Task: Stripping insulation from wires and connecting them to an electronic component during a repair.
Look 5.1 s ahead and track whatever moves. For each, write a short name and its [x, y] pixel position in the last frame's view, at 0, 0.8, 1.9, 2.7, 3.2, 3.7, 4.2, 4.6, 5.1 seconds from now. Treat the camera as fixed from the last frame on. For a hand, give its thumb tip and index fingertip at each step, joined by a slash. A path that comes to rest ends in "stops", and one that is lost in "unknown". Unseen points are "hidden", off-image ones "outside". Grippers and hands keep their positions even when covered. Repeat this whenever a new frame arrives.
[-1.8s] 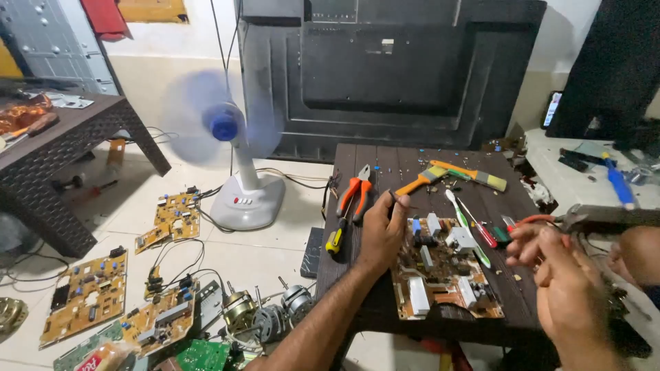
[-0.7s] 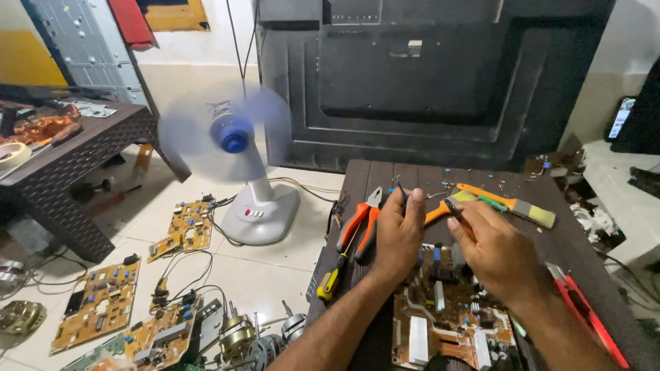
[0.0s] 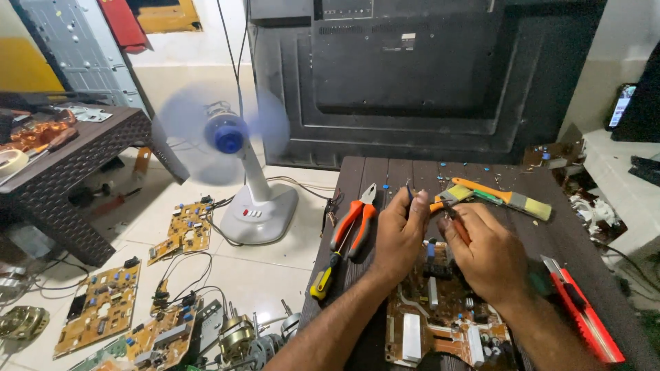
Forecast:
small orange-handled wire cutters: [458, 224] [464, 223] [467, 226] [468, 230] [467, 224] [467, 229] [466, 229] [470, 229] [463, 224]
short dark cable with blue and brown wires: [408, 196] [419, 203] [425, 208] stops
left hand: [421, 193]/[429, 217] [433, 201]/[436, 208] [446, 208]/[442, 206] [446, 215]/[444, 215] [445, 214]/[442, 210] [442, 213]/[442, 213] stops
right hand: [447, 224]/[450, 223] [451, 219]/[454, 215] [455, 223]/[461, 220] [452, 225]/[462, 220] [453, 224]/[461, 233] [451, 226]/[457, 216] [450, 227]/[461, 219] [452, 231]/[459, 242] [459, 232]/[458, 251]

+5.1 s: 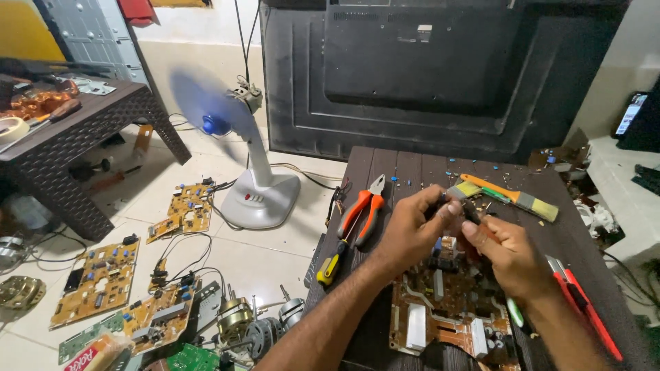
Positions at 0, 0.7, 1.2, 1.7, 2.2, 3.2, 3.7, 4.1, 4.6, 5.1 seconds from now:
small orange-handled wire cutters: [475, 221] [489, 229] [490, 228] [489, 228] [483, 231] [484, 230] [488, 231] [486, 235] [483, 235] [481, 233]
left hand: [455, 209]/[457, 213] [460, 212]/[461, 216] [457, 212]/[458, 213] [458, 214]/[455, 213] [456, 212]/[450, 212] [457, 212]/[452, 214] [459, 211]/[457, 214] [464, 218]/[457, 212] [469, 215]/[454, 224] [468, 212]/[456, 221]
right hand: [471, 228]/[468, 248] [472, 221]/[466, 223] [468, 225]/[469, 221] [470, 226]/[470, 228] [465, 227]/[466, 221] [468, 231]/[470, 244] [467, 228]/[480, 263] [460, 230]/[469, 248] [461, 227]/[472, 246] [460, 224]/[478, 231]

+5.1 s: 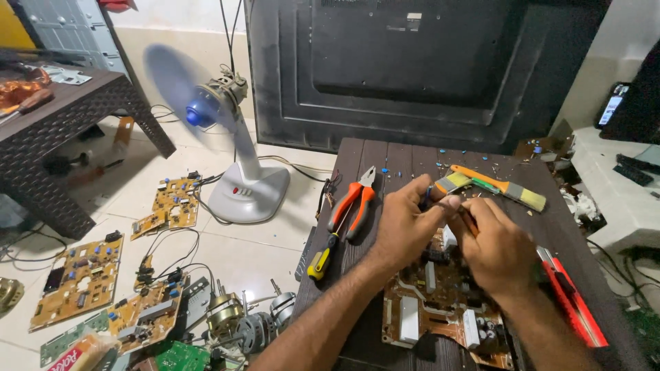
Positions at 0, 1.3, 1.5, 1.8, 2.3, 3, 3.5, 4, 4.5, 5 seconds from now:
short dark cable with blue and brown wires: [429, 197] [418, 188] [418, 189] [420, 189] [424, 192] [427, 194] stops
left hand: [458, 201]/[445, 210] [435, 188]/[438, 205] [436, 191]/[439, 202] [438, 190]/[441, 203] [442, 193]/[444, 206] [445, 195]/[447, 209] [447, 199]/[447, 208] [448, 198]/[448, 207] [446, 202]/[449, 208] [448, 204]/[447, 205]
right hand: [448, 213]/[466, 219] [464, 219]/[442, 219] [457, 222]/[444, 224] [454, 219]/[452, 224] [451, 218]/[459, 205] [454, 214]/[468, 234] [452, 216]/[458, 224] [452, 216]/[464, 228] [454, 217]/[461, 226] [452, 217]/[456, 214]

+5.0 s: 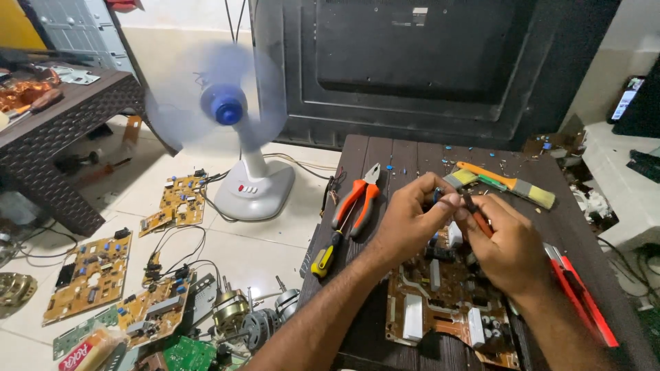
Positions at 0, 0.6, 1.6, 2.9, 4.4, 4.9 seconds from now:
small orange-handled wire cutters: [480, 220] [479, 218] [479, 219] hidden [469, 240] hidden
short dark cable with blue and brown wires: [435, 195] [436, 193] [436, 192] [449, 197] [413, 181] [430, 192]
red utility knife: [582, 296] [582, 296] [582, 296] [582, 296] [486, 210] [482, 204]
left hand: [455, 201]/[454, 202] [455, 199]/[452, 201] [452, 197]/[454, 206] [459, 203]/[459, 201] [425, 186]/[430, 202] [440, 201]/[448, 209]
right hand: [459, 214]/[463, 211] [462, 214]/[476, 232] [459, 216]/[462, 209] [464, 226]/[480, 193] [472, 190]/[465, 163] [450, 215]/[455, 204]

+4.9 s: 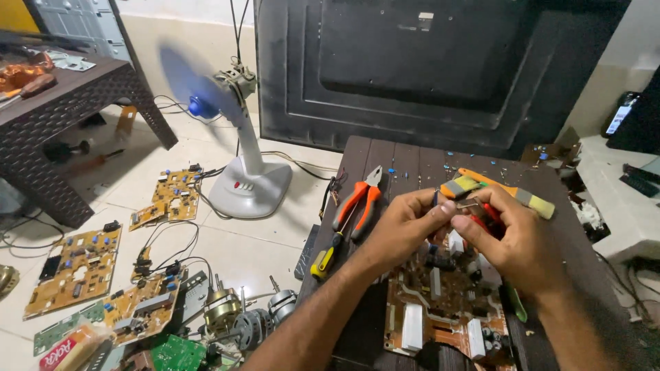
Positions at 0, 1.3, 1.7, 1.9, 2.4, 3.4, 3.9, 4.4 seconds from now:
red utility knife: [490, 214] [486, 236] [486, 240] [485, 242] [482, 242] [486, 226] [485, 245] [486, 249]
left hand: [449, 210]/[456, 218] [453, 220]/[451, 235] [453, 220]/[452, 228] [454, 220]/[454, 227] [454, 218]/[455, 226] [448, 213]/[451, 215] [456, 220]/[458, 221] [457, 224]/[457, 222]
right hand: [457, 224]/[462, 213] [461, 230]/[475, 241] [460, 234]/[471, 243] [457, 234]/[470, 247] [455, 235]/[472, 246] [462, 221]/[469, 226] [483, 212]/[474, 235] [482, 214]/[464, 229]

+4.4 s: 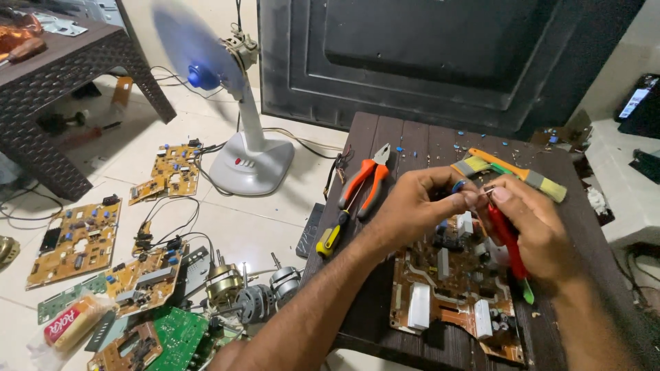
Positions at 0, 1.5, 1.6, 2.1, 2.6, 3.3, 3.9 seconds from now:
red utility knife: [504, 229] [506, 208] [506, 208] [502, 211] [507, 217] [504, 220] [503, 221]
right hand: [499, 193]/[478, 208] [473, 211]/[478, 221] [473, 210]/[479, 222] [474, 212]/[480, 230] [474, 210]/[485, 228] stops

